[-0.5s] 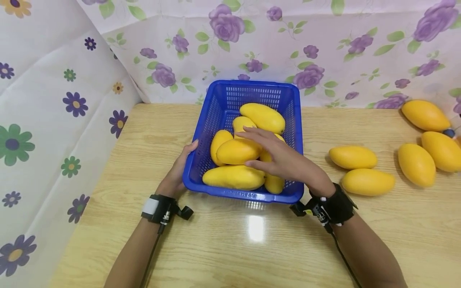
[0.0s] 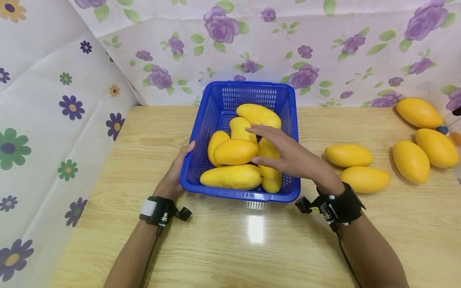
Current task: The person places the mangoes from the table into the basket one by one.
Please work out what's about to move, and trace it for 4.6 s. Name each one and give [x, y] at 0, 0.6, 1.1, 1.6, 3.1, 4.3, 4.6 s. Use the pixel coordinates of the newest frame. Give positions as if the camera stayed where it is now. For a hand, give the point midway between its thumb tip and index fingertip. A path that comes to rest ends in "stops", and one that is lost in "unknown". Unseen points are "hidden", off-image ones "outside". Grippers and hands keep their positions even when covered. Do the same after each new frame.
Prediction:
right hand: [247, 145] [264, 134] [275, 130] [296, 126] [342, 123] [335, 138] [330, 141]

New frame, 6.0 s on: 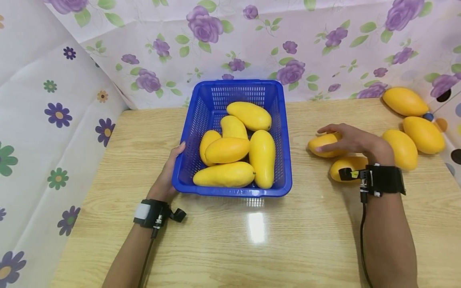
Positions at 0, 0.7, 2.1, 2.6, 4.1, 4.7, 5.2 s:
yellow mango: [331, 146] [327, 144] [319, 137] [322, 132] [325, 116] [320, 113] [307, 112]
right hand: [312, 141] [315, 144] [310, 137] [313, 131] [316, 114] [311, 111] [299, 111]

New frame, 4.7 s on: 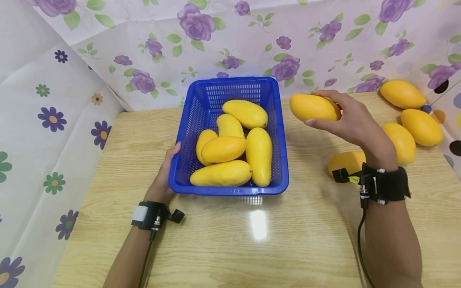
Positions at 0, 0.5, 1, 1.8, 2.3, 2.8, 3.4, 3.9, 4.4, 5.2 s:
yellow mango: [315, 109] [302, 109] [282, 112] [264, 121] [259, 119] [257, 117] [257, 116] [255, 115] stops
right hand: [306, 108] [294, 108] [276, 110] [260, 120] [258, 119] [258, 118] [259, 116] [259, 116] [261, 116] [269, 114]

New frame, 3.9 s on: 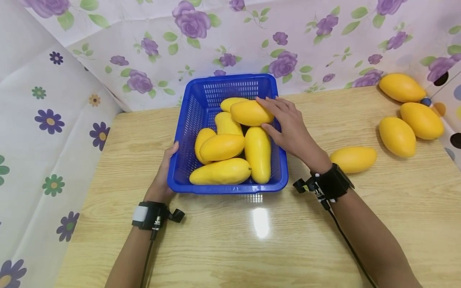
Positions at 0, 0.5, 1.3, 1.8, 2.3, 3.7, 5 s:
right hand: [257, 113] [259, 113] [267, 111] [288, 112] [302, 119] [323, 156] [330, 152]

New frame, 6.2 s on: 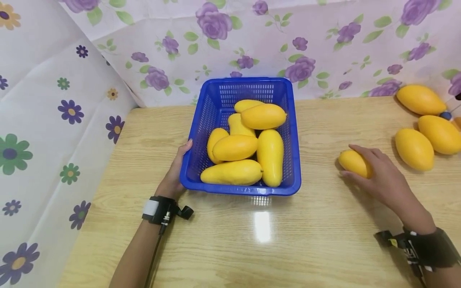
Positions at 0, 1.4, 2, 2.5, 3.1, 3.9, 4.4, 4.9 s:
yellow mango: [358, 164] [347, 144] [337, 141] [330, 139] [318, 137] [304, 135] [296, 132] [289, 129]
right hand: [341, 159] [331, 141] [321, 137] [315, 135] [303, 135] [289, 133] [282, 130] [276, 128]

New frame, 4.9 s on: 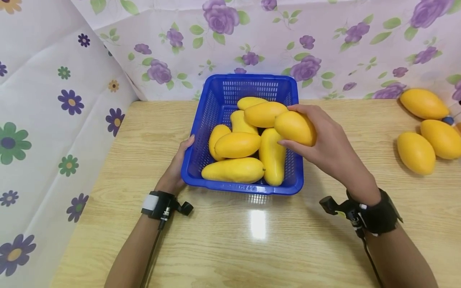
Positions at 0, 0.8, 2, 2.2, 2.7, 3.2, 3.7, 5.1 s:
yellow mango: [296, 128] [287, 124] [279, 122] [277, 122] [274, 125] [269, 127] stops
right hand: [281, 127] [273, 122] [265, 120] [263, 120] [262, 123] [257, 126] [257, 125] [262, 120]

